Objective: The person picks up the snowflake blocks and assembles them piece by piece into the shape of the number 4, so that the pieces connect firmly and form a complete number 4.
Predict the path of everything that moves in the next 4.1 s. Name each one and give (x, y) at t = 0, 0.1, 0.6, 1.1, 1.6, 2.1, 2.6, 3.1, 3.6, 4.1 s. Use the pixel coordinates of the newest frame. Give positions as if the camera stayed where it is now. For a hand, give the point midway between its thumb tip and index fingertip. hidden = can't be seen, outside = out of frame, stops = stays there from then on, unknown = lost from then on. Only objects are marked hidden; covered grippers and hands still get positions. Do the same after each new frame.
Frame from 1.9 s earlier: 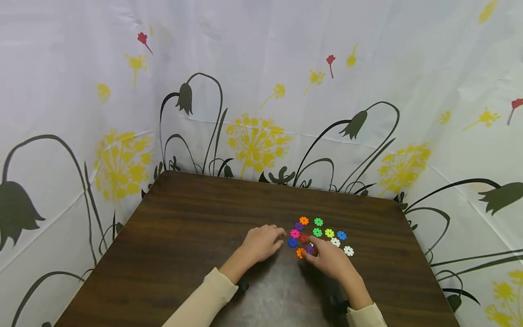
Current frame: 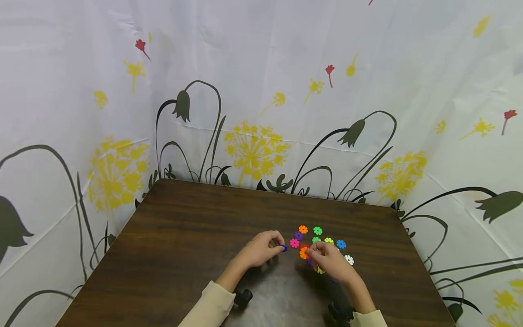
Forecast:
dark blue snowflake block: (284, 248) (283, 242) (278, 230) (275, 231) (277, 235) (276, 234) (267, 221) (261, 218) (257, 220) (259, 223)
orange snowflake block: (305, 253) (304, 246) (290, 231) (287, 233) (287, 237) (284, 236) (277, 222) (270, 220) (267, 224) (268, 226)
left hand: (274, 246) (272, 240) (268, 229) (266, 232) (268, 236) (269, 236) (262, 223) (253, 221) stops
right hand: (296, 252) (295, 247) (285, 231) (280, 232) (278, 236) (276, 235) (287, 232) (287, 243) (283, 246) (283, 245)

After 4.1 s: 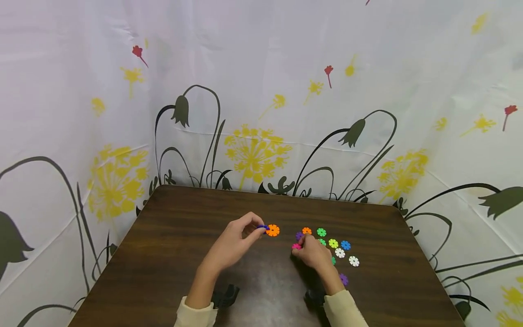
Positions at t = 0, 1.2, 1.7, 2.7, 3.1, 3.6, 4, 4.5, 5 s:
dark blue snowflake block: (263, 227) (262, 225) (264, 227) (265, 225) (267, 227) (268, 231) (261, 228) (254, 227) (250, 229)
orange snowflake block: (273, 231) (272, 227) (273, 229) (276, 229) (277, 231) (277, 233) (270, 228) (262, 224) (259, 225)
pink snowflake block: (297, 247) (295, 231) (293, 228) (288, 227) (289, 229) (286, 230) (280, 227) (274, 223) (271, 224)
left hand: (256, 229) (256, 225) (258, 230) (259, 229) (261, 231) (261, 233) (270, 228) (263, 225) (259, 226)
right hand: (287, 248) (287, 231) (286, 229) (280, 228) (280, 231) (276, 232) (273, 229) (296, 238) (300, 245)

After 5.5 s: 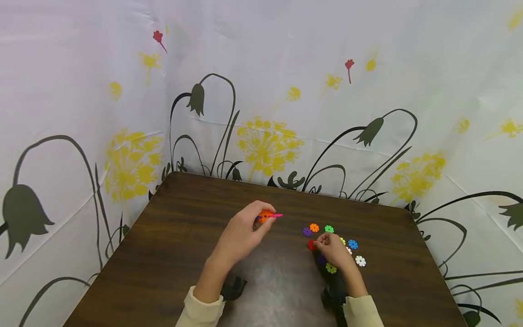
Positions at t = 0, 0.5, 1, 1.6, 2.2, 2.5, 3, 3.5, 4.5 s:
dark blue snowflake block: hidden hidden hidden (268, 226) (265, 225) (262, 222) (257, 218) hidden hidden
orange snowflake block: (265, 216) (268, 222) (272, 224) (275, 225) (273, 221) (271, 219) (265, 215) (263, 218) (263, 223)
pink snowflake block: (276, 215) (280, 221) (283, 223) (286, 225) (283, 222) (282, 220) (274, 215) (272, 215) (274, 219)
red snowflake block: (311, 245) (311, 226) (308, 219) (297, 223) (294, 221) (291, 219) (285, 213) (281, 213) (285, 219)
purple snowflake block: (307, 232) (307, 232) (307, 232) (307, 232) (307, 232) (307, 232) (307, 232) (307, 232) (306, 218)
left hand: (264, 216) (268, 222) (271, 224) (273, 225) (272, 220) (270, 220) (265, 215) (262, 216) (266, 222)
right hand: (305, 242) (304, 227) (301, 220) (292, 223) (288, 223) (286, 221) (297, 231) (297, 231) (298, 218)

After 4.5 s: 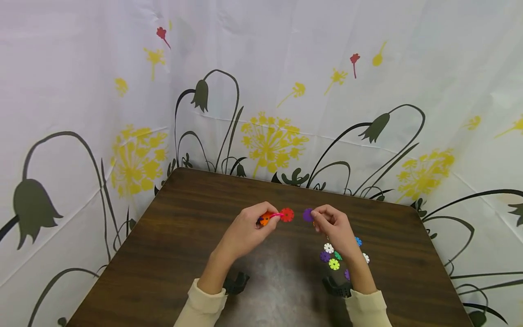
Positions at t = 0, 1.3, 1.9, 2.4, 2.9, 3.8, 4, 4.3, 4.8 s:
dark blue snowflake block: hidden (267, 228) (262, 220) (246, 214) (236, 210) (234, 209) (233, 209) (233, 209) (242, 213)
orange snowflake block: (265, 220) (274, 223) (271, 214) (255, 210) (245, 206) (243, 206) (242, 206) (242, 206) (250, 209)
pink snowflake block: (275, 215) hidden (282, 212) (265, 209) (255, 206) (253, 206) (252, 206) (252, 206) (260, 210)
red snowflake block: (287, 215) (297, 224) (290, 208) (275, 206) (264, 204) (261, 205) (261, 204) (261, 205) (269, 207)
purple snowflake block: (308, 215) (309, 222) (299, 204) (285, 203) (274, 203) (271, 204) (270, 204) (271, 204) (279, 208)
orange snowflake block: (317, 225) (317, 225) (317, 225) (317, 225) (317, 223) (293, 214) (292, 214) (290, 217) (299, 204)
left hand: (268, 218) (278, 226) (273, 211) (257, 210) (244, 203) (242, 205) (241, 205) (242, 205) (249, 211)
right hand: (301, 215) (300, 223) (307, 219) (310, 219) (309, 223) (285, 214) (285, 215) (283, 219) (292, 204)

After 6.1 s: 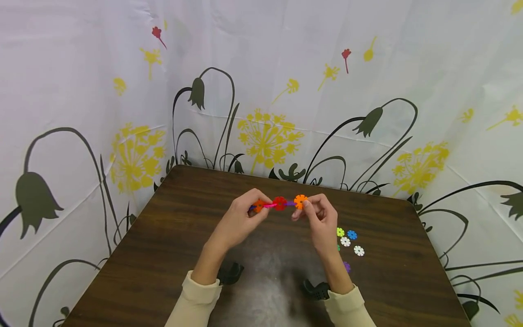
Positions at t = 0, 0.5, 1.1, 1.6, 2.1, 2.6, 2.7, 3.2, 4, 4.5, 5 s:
dark blue snowflake block: (251, 209) (257, 212) (263, 215) (271, 225) (275, 216) (275, 211) (274, 211) (269, 210) (278, 222) (286, 235) (284, 236)
orange snowflake block: (259, 206) (261, 210) (274, 212) (276, 219) (272, 210) (271, 206) (270, 206) (266, 203) (275, 217) (288, 229) (288, 230)
pink snowflake block: (270, 206) (270, 208) (281, 209) (280, 211) (270, 201) (268, 198) (267, 197) (265, 195) (274, 209) (291, 221) (292, 222)
red snowflake block: (279, 203) (281, 206) (289, 205) (284, 204) (268, 193) (264, 190) (263, 189) (264, 185) (273, 200) (295, 212) (297, 214)
purple snowflake block: (290, 204) (290, 206) (297, 201) (289, 196) (267, 184) (262, 181) (260, 180) (264, 176) (272, 193) (299, 203) (301, 206)
orange snowflake block: (301, 202) (299, 203) (304, 195) (296, 188) (264, 175) (255, 173) (253, 173) (261, 168) (269, 183) (302, 194) (306, 197)
purple snowflake block: (319, 248) (319, 248) (319, 248) (319, 248) (319, 248) (319, 246) (320, 246) (320, 245) (310, 229) (313, 184) (313, 187)
left hand: (260, 206) (261, 209) (265, 208) (269, 216) (268, 209) (267, 206) (266, 205) (263, 205) (271, 219) (283, 231) (282, 232)
right hand: (293, 202) (291, 204) (295, 195) (297, 193) (305, 219) (307, 246) (307, 246) (308, 244) (302, 229) (307, 186) (307, 189)

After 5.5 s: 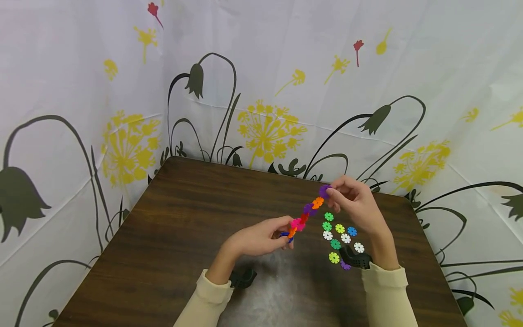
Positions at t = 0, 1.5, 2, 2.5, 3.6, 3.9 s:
pink snowflake block: (297, 224) (287, 220) (290, 224) (288, 220) (289, 232) (292, 232)
red snowflake block: (304, 218) (295, 214) (298, 219) hidden (295, 225) (297, 226)
purple snowflake block: (310, 210) (303, 209) (304, 215) (302, 210) (296, 218) (297, 219)
orange snowflake block: (318, 203) (310, 202) (311, 208) (311, 204) (301, 212) (301, 214)
purple snowflake block: (325, 192) (319, 195) (316, 199) (318, 197) (302, 201) (300, 203)
left hand: (285, 235) (290, 221) (291, 226) (288, 222) (291, 233) (290, 238)
right hand: (317, 194) (309, 197) (306, 200) (309, 201) (289, 204) (287, 206)

